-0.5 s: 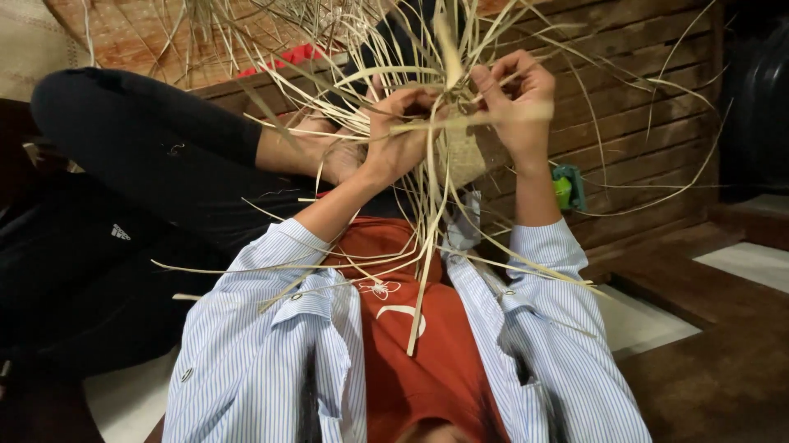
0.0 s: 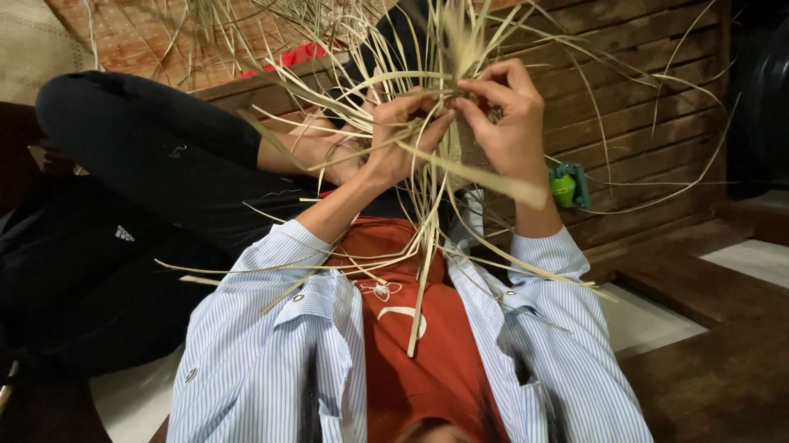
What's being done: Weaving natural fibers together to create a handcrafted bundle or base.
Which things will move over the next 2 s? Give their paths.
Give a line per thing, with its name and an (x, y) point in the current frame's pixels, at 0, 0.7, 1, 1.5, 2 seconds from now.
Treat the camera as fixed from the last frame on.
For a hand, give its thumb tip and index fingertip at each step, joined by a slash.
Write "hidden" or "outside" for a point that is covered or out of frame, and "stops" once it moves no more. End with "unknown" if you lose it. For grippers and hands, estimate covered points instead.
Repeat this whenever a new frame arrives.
right hand: (457, 101)/(458, 86) (466, 109)/(469, 103) (462, 109)/(466, 101) (462, 111)/(463, 105) (476, 121)/(474, 120)

